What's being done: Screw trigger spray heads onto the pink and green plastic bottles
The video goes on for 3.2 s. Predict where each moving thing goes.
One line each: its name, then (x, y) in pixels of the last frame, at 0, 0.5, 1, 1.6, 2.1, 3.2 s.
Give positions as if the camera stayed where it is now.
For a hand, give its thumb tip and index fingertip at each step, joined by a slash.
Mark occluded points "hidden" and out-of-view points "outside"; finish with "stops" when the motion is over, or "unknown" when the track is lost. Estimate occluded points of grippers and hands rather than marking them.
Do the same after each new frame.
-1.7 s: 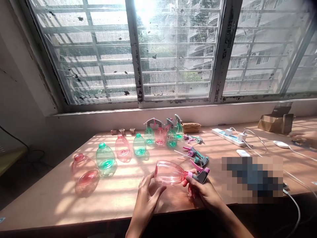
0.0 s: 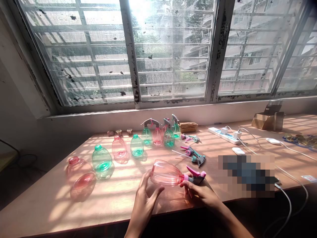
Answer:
translucent pink bottle: (166, 174) (165, 176) (161, 178) (156, 186) (181, 135) (171, 137)
pink and grey trigger spray head: (195, 176) (193, 179) (190, 185) (186, 193) (189, 119) (171, 124)
left hand: (160, 184)/(156, 170) (158, 182)/(154, 171) (154, 181)/(151, 174) (150, 178)/(152, 171) (162, 183)/(160, 172) (164, 186)/(161, 174)
right hand: (182, 181)/(183, 184) (182, 181)/(182, 192) unknown

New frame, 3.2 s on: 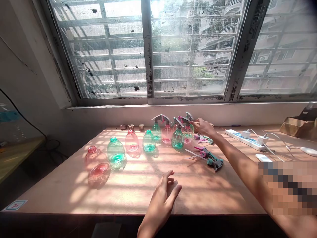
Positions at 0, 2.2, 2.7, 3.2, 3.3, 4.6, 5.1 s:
translucent green bottle: (149, 142) (160, 151) (171, 175) (173, 175) (174, 177) (173, 177) (178, 181)
green and grey trigger spray head: (215, 162) (215, 162) (215, 162) (215, 162) (215, 162) (213, 165) (209, 175)
left hand: (178, 185)/(174, 172) (171, 151)/(161, 134) (181, 189)/(167, 161) (181, 192)/(168, 166) (181, 192)/(168, 165) (169, 179)/(161, 167) (175, 189)/(165, 165)

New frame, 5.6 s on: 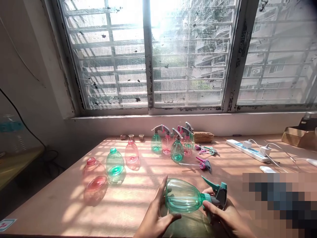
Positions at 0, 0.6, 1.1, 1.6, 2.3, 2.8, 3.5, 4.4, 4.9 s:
translucent green bottle: (183, 196) (183, 197) (181, 195) (179, 195) (182, 190) (181, 193) (182, 193) (182, 190) (183, 190)
left hand: (181, 216)/(168, 176) (179, 214)/(165, 177) (176, 208)/(167, 177) (179, 206)/(168, 177) (180, 210)/(166, 174) (180, 208)/(167, 175) stops

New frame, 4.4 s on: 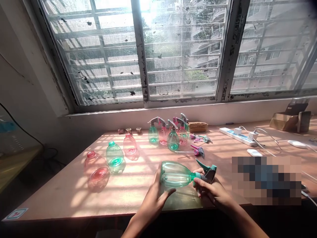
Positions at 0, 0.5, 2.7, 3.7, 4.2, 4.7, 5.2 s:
left hand: (173, 187)/(163, 162) (173, 187)/(162, 162) (167, 179)/(164, 168) (167, 179)/(166, 169) (170, 182)/(166, 170) (167, 179)/(166, 169) (167, 178)/(165, 168)

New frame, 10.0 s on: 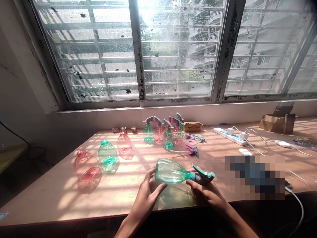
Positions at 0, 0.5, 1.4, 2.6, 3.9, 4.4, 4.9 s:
left hand: (163, 181)/(160, 170) (163, 181)/(160, 168) (161, 180)/(160, 167) (165, 183)/(160, 167) (161, 179)/(161, 171) (162, 180)/(161, 174) (159, 177)/(161, 171)

